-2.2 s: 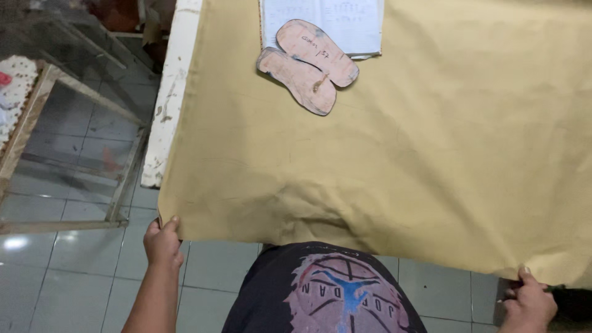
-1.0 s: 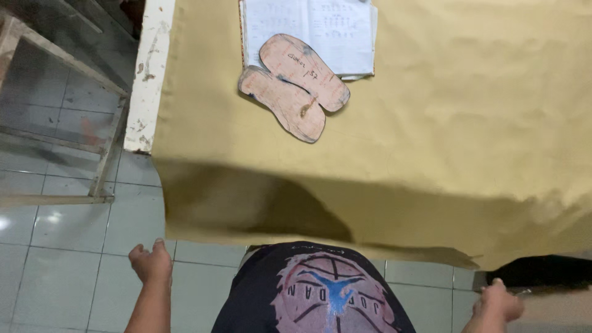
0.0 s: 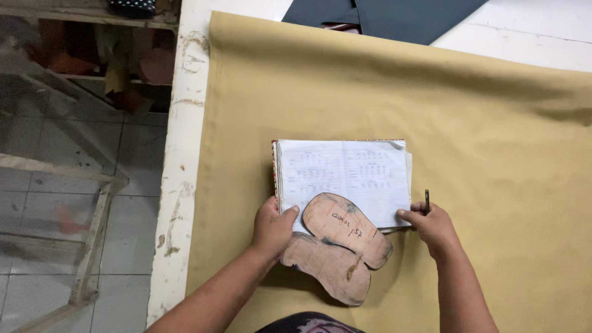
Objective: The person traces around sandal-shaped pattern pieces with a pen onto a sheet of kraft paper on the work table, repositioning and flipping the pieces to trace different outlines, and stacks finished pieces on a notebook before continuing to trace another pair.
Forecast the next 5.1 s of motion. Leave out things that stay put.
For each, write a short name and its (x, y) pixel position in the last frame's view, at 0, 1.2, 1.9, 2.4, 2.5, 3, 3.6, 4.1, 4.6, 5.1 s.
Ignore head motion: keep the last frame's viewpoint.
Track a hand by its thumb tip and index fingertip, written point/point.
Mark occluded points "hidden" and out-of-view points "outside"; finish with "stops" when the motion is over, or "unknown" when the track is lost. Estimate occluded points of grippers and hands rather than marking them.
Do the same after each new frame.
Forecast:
open notebook: (342, 180) (354, 79) hidden hidden hidden hidden hidden hidden hidden hidden
pink double-sole sandal pattern: (337, 248) (332, 207) (281, 193) (278, 203) (275, 203) (273, 201) (271, 203) stops
black pen: (426, 201) (397, 219) (356, 188) (352, 224) (347, 225) (347, 224) (343, 226) (345, 224) (340, 224) (339, 226)
left hand: (296, 204)/(296, 200) (222, 268)/(211, 240) (230, 249)/(219, 217) (224, 242)/(218, 221) (221, 243)/(216, 225) (219, 241)/(215, 223) (219, 242)/(213, 226) (220, 241)/(216, 225) (222, 241)/(215, 226) (220, 244)/(213, 229)
right hand: (399, 212)/(405, 213) (377, 223)/(379, 216) (339, 200)/(355, 196) (330, 233)/(334, 224) (328, 233)/(331, 223) (325, 231)/(332, 222) (323, 232)/(329, 224) (323, 230)/(330, 223) (322, 230)/(330, 223) (321, 235)/(331, 228)

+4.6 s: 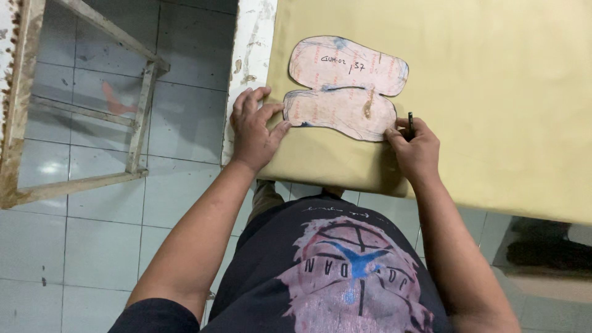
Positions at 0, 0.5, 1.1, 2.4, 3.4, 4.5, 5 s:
pink double-sole sandal pattern: (345, 88) (344, 90) (347, 88) (344, 73) (333, 76) stops
black pen: (410, 124) (409, 125) (377, 94) (297, 67) (373, 25) (361, 133) (384, 87)
left hand: (289, 126)/(282, 109) (287, 128)/(282, 112) (370, 156)/(367, 132) (361, 144)/(368, 129) (342, 149)/(352, 128) (348, 86)/(352, 113) (336, 128)/(345, 118)
right hand: (390, 129)/(398, 123) (388, 133)/(398, 128) (365, 105)/(363, 102) (285, 78)/(288, 73) (377, 22)/(380, 20) (349, 135)/(351, 128) (372, 90)/(373, 87)

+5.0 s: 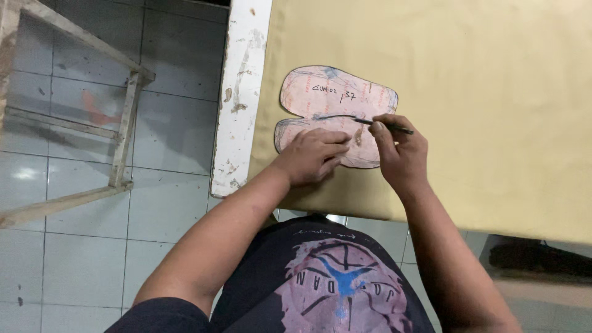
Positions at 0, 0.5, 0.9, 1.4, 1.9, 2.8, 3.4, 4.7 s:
pink double-sole sandal pattern: (337, 117) (338, 117) (338, 122) (365, 21) (362, 28) (357, 28) (357, 30) (361, 18)
black pen: (384, 125) (375, 121) (406, 153) (429, 54) (424, 66) (418, 70) (413, 69) (315, 5)
left hand: (339, 158)/(346, 149) (337, 157)/(350, 145) (327, 170)/(343, 151) (295, 64)/(290, 30) (295, 66)/(295, 42) (290, 66)/(291, 45) (296, 69)/(311, 53) (372, 94)/(372, 63)
right hand: (373, 127)/(373, 124) (366, 120)/(370, 118) (396, 161)/(393, 160) (406, 64)/(411, 59) (403, 74)/(412, 68) (400, 76)/(409, 69) (398, 78)/(409, 75) (301, 11)/(305, 12)

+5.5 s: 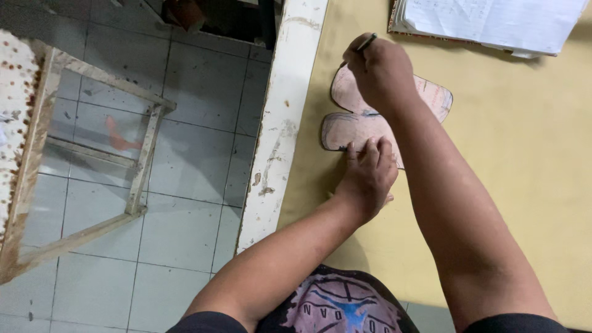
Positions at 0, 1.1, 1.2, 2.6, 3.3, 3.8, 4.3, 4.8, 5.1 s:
pink double-sole sandal pattern: (379, 116) (383, 114) (382, 114) (386, 115) (390, 161) outside (476, 220) stops
black pen: (363, 46) (460, 163) (450, 181) (437, 113) (409, 204) outside (541, 246) stops
left hand: (388, 197)/(392, 154) (385, 188)/(387, 156) (386, 173)/(383, 159) (374, 155)/(379, 147) (363, 154)/(367, 121) (378, 194)/(385, 174) (413, 249)/(415, 223) (407, 248)/(413, 226) (409, 249)/(415, 229)
right hand: (348, 53)/(353, 56) (447, 159)/(452, 157) (437, 178)/(441, 176) (430, 108)/(431, 111) (395, 205)/(402, 206) outside (515, 253)/(516, 247) (508, 253)/(510, 249) (509, 255)/(513, 251)

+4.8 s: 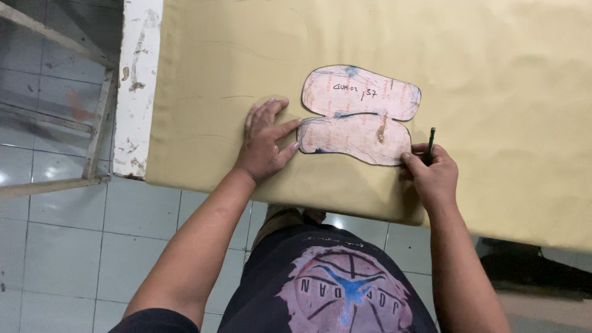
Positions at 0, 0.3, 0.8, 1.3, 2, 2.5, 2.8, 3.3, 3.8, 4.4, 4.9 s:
black pen: (430, 144) (433, 144) (431, 144) (429, 143) (419, 141) (406, 117) (318, 124) (354, 106) (344, 52) (454, 118) (424, 122)
left hand: (295, 147)/(299, 123) (297, 148)/(300, 125) (295, 149)/(296, 126) (296, 151)/(296, 126) (298, 150)/(298, 124) (368, 190)/(371, 150) (367, 192)/(363, 154) (370, 191)/(377, 150) (370, 190)/(379, 154) (366, 178)/(376, 154) (356, 170)/(371, 152)
right hand: (407, 154)/(411, 152) (407, 155)/(413, 152) (406, 155)/(409, 155) (404, 155)/(408, 155) (405, 154)/(409, 157) (391, 126)/(387, 124) (305, 135)/(314, 137) (338, 113)/(343, 111) (328, 59)/(334, 60) (440, 117)/(446, 114) (410, 123)/(413, 120)

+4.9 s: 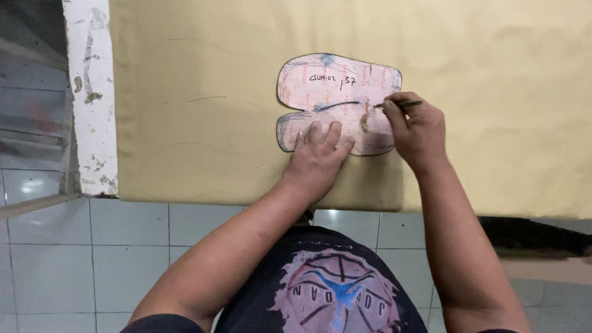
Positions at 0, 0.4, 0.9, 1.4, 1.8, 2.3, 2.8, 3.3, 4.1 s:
pink double-sole sandal pattern: (339, 104) (338, 102) (345, 101) (347, 105) (340, 103) (339, 104) (345, 105) outside outside
black pen: (400, 104) (406, 160) (309, 155) (331, 168) (360, 106) (396, 94) (407, 130) (441, 14) (441, 28)
left hand: (337, 158)/(350, 138) (363, 125)/(347, 135) (365, 96)/(343, 129) (347, 128)/(340, 131) (324, 154)/(335, 135) (324, 149)/(331, 135) (323, 146)/(327, 126) (289, 53)/(277, 25) (289, 45)/(280, 27)
right hand: (385, 106)/(389, 103) (394, 158)/(399, 155) (307, 160)/(305, 148) (314, 164)/(320, 159) (350, 108)/(350, 103) (384, 94)/(385, 93) (391, 143)/(391, 137) (409, 37)/(412, 27) (408, 42)/(414, 38)

